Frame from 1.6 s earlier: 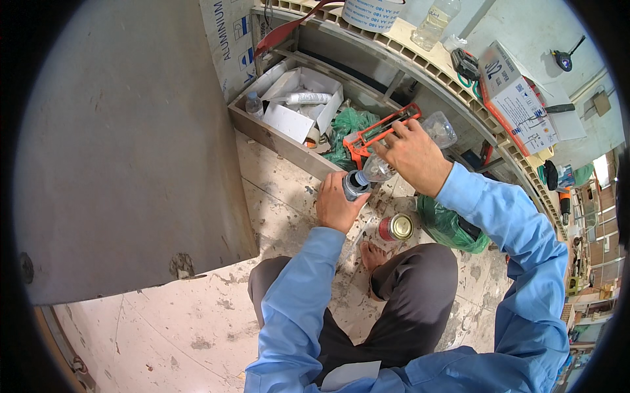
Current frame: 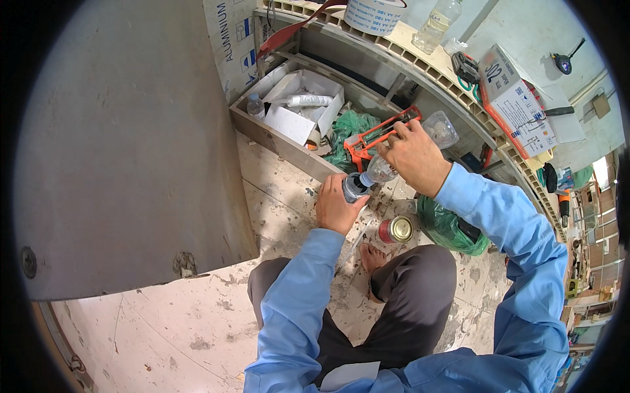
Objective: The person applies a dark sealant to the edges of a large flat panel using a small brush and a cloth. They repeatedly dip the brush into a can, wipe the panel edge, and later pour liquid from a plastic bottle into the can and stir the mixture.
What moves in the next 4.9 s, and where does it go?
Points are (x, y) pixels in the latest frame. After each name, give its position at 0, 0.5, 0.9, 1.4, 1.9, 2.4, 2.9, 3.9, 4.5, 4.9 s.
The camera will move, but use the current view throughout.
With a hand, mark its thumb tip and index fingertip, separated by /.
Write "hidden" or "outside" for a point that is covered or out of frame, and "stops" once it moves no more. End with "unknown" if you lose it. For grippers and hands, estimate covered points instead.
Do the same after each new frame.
right hand: (395, 158)/(390, 146) (394, 158)/(390, 147) (396, 159)/(397, 156) (399, 159)/(399, 155) (399, 158)/(397, 151) (403, 159)/(389, 145) (405, 161)/(385, 142) (410, 162)/(389, 141) stops

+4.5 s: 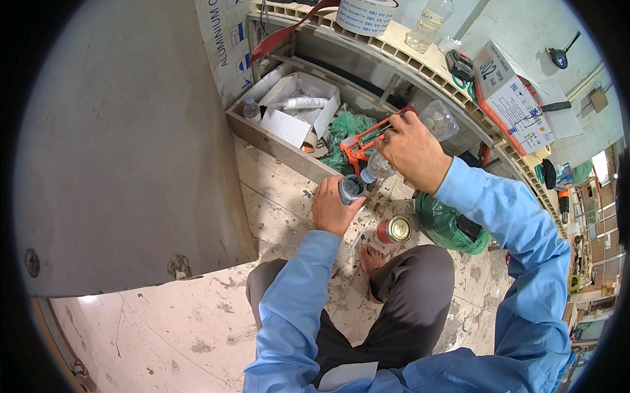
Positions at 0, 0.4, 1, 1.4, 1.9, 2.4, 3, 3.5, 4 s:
clear plastic bottle with blue cap: (407, 145) (408, 145) (379, 169) (328, 134) (307, 145) (295, 139) stops
small cup of dark sealant: (350, 189) (352, 189) (329, 186) (296, 201) (301, 199) (303, 198) (305, 198) (323, 185) (323, 186)
long thin metal stirring strip: hidden hidden (353, 220) (353, 220) (353, 220) (353, 220) (381, 206) (425, 177) (442, 161)
left hand: (360, 199)/(343, 180) (362, 199)/(344, 180) (341, 194)/(321, 177) (309, 207)/(285, 194) (316, 208)/(291, 191) (319, 207)/(295, 190) (319, 207)/(297, 190) (336, 195)/(315, 178) (334, 195)/(314, 177)
right hand: (406, 162)/(385, 140) (407, 161)/(386, 140) (382, 182)/(375, 155) (320, 139)/(332, 122) (323, 161)/(330, 142) (349, 238)/(358, 241) (367, 217)/(370, 212) (424, 180)/(420, 168) (444, 165)/(428, 164)

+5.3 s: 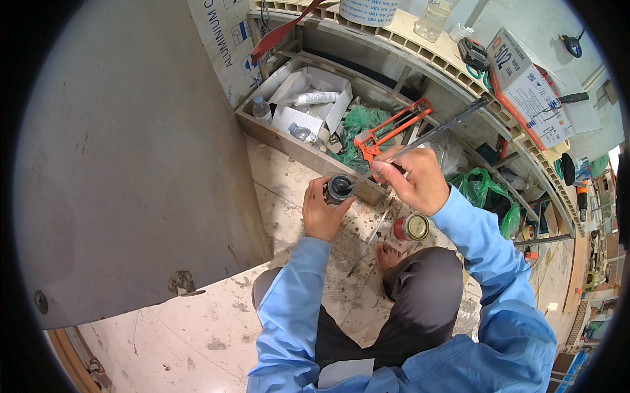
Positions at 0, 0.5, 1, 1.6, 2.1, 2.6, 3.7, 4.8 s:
clear plastic bottle with blue cap: (306, 136) (306, 136) (306, 136) (306, 136) (306, 136) (306, 136) (306, 136) (320, 125)
small cup of dark sealant: (339, 189) (337, 189) (337, 190) (337, 191) (336, 190) (337, 188) (331, 212) (332, 211)
long thin metal stirring strip: (413, 144) (408, 143) (409, 142) (404, 134) (403, 134) (405, 132) (382, 190) (382, 190)
left hand: (352, 199)/(330, 179) (351, 198)/(329, 179) (349, 198)/(328, 178) (350, 198)/(328, 179) (350, 198)/(328, 179) (351, 197)/(329, 178) (339, 221)/(322, 209) (297, 139)/(288, 129)
right hand: (375, 167)/(376, 166) (371, 164)/(370, 167) (368, 164)/(368, 165) (367, 165)/(368, 163) (367, 161)/(367, 163) (368, 164)/(370, 162) (355, 223)/(353, 220) (324, 143)/(325, 121)

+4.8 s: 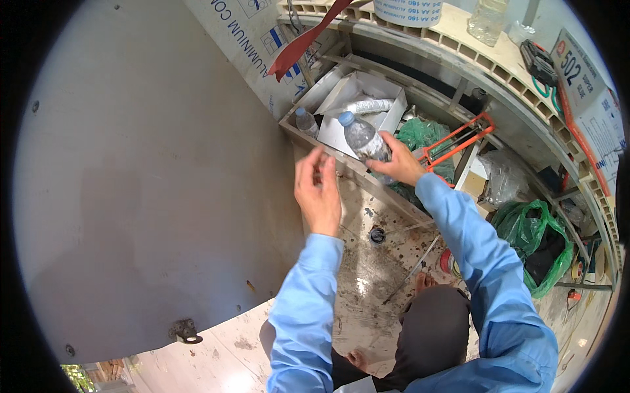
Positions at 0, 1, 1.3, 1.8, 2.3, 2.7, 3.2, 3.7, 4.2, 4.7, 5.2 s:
clear plastic bottle with blue cap: (366, 143) (374, 220) (371, 221) (372, 226) (384, 231) (398, 245) (406, 252) (402, 242) stops
left hand: (334, 166)/(324, 153) (339, 201)/(330, 206) (339, 215)/(336, 200) (347, 224)/(342, 195) (362, 227)/(364, 200) (378, 238)/(378, 199) (322, 196)/(313, 183) (328, 198)/(321, 186) stops
right hand: (369, 166)/(373, 138) (386, 238)/(388, 204) (382, 241)/(386, 206) (379, 248)/(384, 210) (390, 250)/(395, 214) (401, 264)/(403, 231) (420, 268)/(423, 245) (417, 254)/(421, 241) (420, 248)/(422, 238) stops

